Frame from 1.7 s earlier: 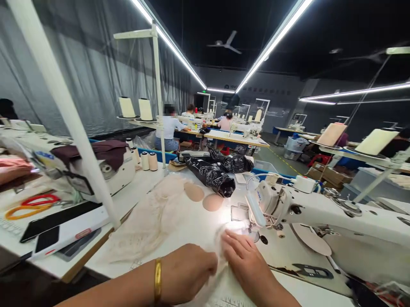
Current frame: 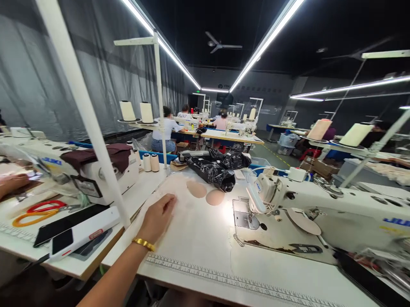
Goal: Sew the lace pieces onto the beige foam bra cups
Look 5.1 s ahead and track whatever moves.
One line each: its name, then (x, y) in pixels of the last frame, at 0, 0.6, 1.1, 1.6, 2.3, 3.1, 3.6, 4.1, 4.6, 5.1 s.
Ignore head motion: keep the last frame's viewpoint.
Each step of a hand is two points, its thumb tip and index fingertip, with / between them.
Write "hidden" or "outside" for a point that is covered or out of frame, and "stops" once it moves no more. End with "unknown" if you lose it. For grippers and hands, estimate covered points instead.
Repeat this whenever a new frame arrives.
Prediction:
black thread snips: (306, 248) (295, 249) (289, 248) (270, 250) (288, 254) (312, 259) stops
sheer cream lace piece: hidden (179, 216) (185, 231) (190, 201) (213, 242) (221, 237) (219, 234) (227, 243) (227, 230) (236, 220)
beige foam bra cup: (215, 197) (215, 197) (215, 197) (215, 197) (215, 197) (215, 197) (216, 195) (218, 227) (224, 218) (237, 223)
left hand: (175, 199)/(177, 203) (189, 199)/(186, 196) (198, 221)/(193, 218) (188, 175)/(190, 169) (215, 249)/(222, 215) (221, 267)/(227, 260) (223, 193)/(222, 192) (222, 220)/(217, 223) (221, 225)/(219, 221) (228, 222)/(231, 229)

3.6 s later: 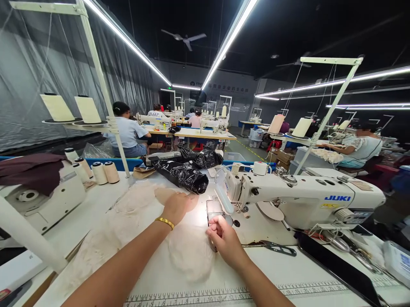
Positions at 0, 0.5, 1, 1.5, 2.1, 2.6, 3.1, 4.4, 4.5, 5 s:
sheer cream lace piece: (191, 251) (199, 260) (196, 247) (209, 228) (205, 220) (201, 218) (205, 214) (199, 206) (209, 214) (193, 243)
beige foam bra cup: (189, 202) (190, 242) (195, 231) (212, 229) (218, 232) (217, 231) (220, 229) (215, 218) (214, 223) (199, 254)
left hand: (196, 200)/(194, 199) (191, 235)/(187, 240) (190, 241)/(188, 238) (201, 233)/(204, 241) (214, 233)/(213, 240) (218, 231)/(217, 237) (222, 224)/(221, 230) (213, 215)/(217, 218) (210, 222)/(218, 223) (195, 238)/(196, 233)
right hand: (207, 229)/(210, 227) (207, 228)/(210, 224) (218, 235)/(214, 224) (220, 237)/(220, 244) (234, 235)/(222, 237) (234, 235)/(223, 236) (235, 231)/(224, 231) (232, 229)/(224, 227) (227, 229)/(221, 222) (215, 262)/(208, 261)

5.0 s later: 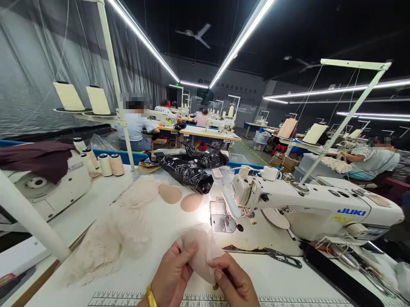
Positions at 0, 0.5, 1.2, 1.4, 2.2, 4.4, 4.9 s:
sheer cream lace piece: (197, 244) (199, 250) (202, 256) (202, 257) (222, 252) (229, 249) (229, 239)
beige foam bra cup: (202, 255) (207, 268) (215, 263) (215, 264) (230, 258) (229, 244) (228, 236)
left hand: (200, 239)/(200, 233) (204, 246)/(209, 243) (203, 239)/(207, 240) (206, 241)/(212, 238) (230, 269)/(235, 269) (205, 237)/(215, 240) (218, 230)/(222, 233)

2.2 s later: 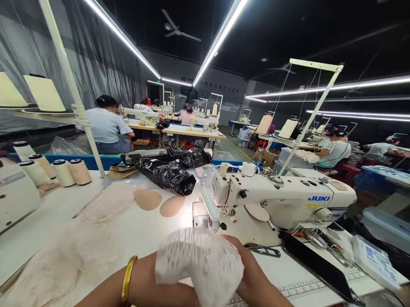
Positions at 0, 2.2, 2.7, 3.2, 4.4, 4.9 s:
sheer cream lace piece: (200, 263) (212, 252) (212, 242) (212, 241) (212, 227) (207, 222)
beige foam bra cup: (208, 269) (212, 246) (211, 238) (211, 237) (210, 232) (209, 225)
left hand: (205, 284)/(211, 283) (186, 245)/(197, 247) (200, 236)/(204, 238) (197, 234)/(198, 237) (194, 239)/(207, 245) (194, 228)/(206, 234)
right hand: (216, 262)/(214, 239) (228, 236)/(224, 245) (230, 224)/(221, 224) (229, 224)/(222, 222) (226, 234)/(223, 240) (221, 230)/(214, 225)

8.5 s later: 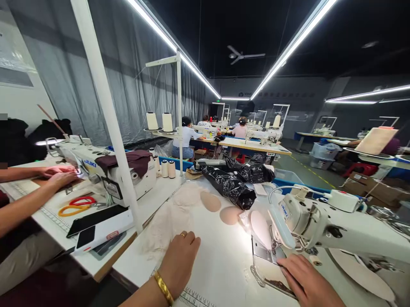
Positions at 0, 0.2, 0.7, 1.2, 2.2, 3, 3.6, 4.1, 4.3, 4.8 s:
sheer cream lace piece: hidden hidden (211, 285) (229, 269) (243, 290) (245, 297) outside (238, 234) (246, 246) (240, 236)
beige foam bra cup: (231, 215) (231, 215) (231, 215) (231, 215) (230, 212) (233, 242) (236, 301) (238, 246) (248, 259) (255, 260)
pile of cream lace pieces: (165, 230) (172, 248) (178, 249) (162, 217) stops
left hand: (188, 253)/(199, 247) (211, 288)/(218, 291) (197, 290)/(198, 287) (212, 233)/(212, 216) (231, 218)/(229, 211) (240, 237)/(229, 234) outside/(264, 282) (232, 256)/(230, 256) (243, 256)/(249, 264) (260, 256)/(258, 265)
right hand: (284, 271)/(275, 265) (267, 280)/(255, 276) (214, 262)/(211, 251) (244, 268)/(242, 274) (260, 254)/(262, 267) (269, 249)/(257, 258) (259, 289)/(262, 295) (267, 261)/(254, 266) (270, 263)/(263, 272) (287, 269)/(273, 268)

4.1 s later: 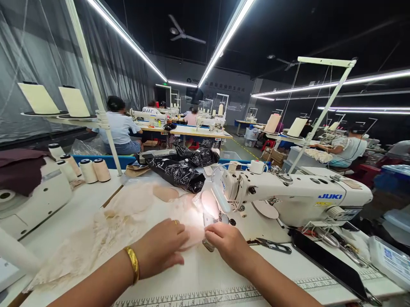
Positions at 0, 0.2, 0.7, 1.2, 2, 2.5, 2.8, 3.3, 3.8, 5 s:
sheer cream lace piece: (188, 223) (197, 231) (191, 224) (192, 224) (197, 217) (199, 214) (199, 213) (193, 233) (194, 259) (221, 259)
beige foam bra cup: (192, 232) (203, 237) (211, 230) (214, 231) (219, 227) (219, 227) (218, 227) (199, 238) (202, 262) (225, 264)
left hand: (184, 247)/(181, 249) (195, 240)/(200, 246) (209, 233)/(208, 242) (212, 233)/(212, 239) (216, 225)/(218, 229) (217, 223)/(219, 224) (217, 221)/(216, 221) (217, 282)/(221, 266) (184, 240)/(191, 240) (224, 289)/(227, 278)
right hand: (213, 236)/(204, 245) (217, 235)/(212, 245) (229, 233)/(219, 238) (232, 232)/(222, 237) (229, 229)/(221, 229) (231, 227)/(224, 228) (231, 226)/(223, 225) (210, 233)/(209, 221) (217, 276)/(216, 248) (227, 266)/(223, 244)

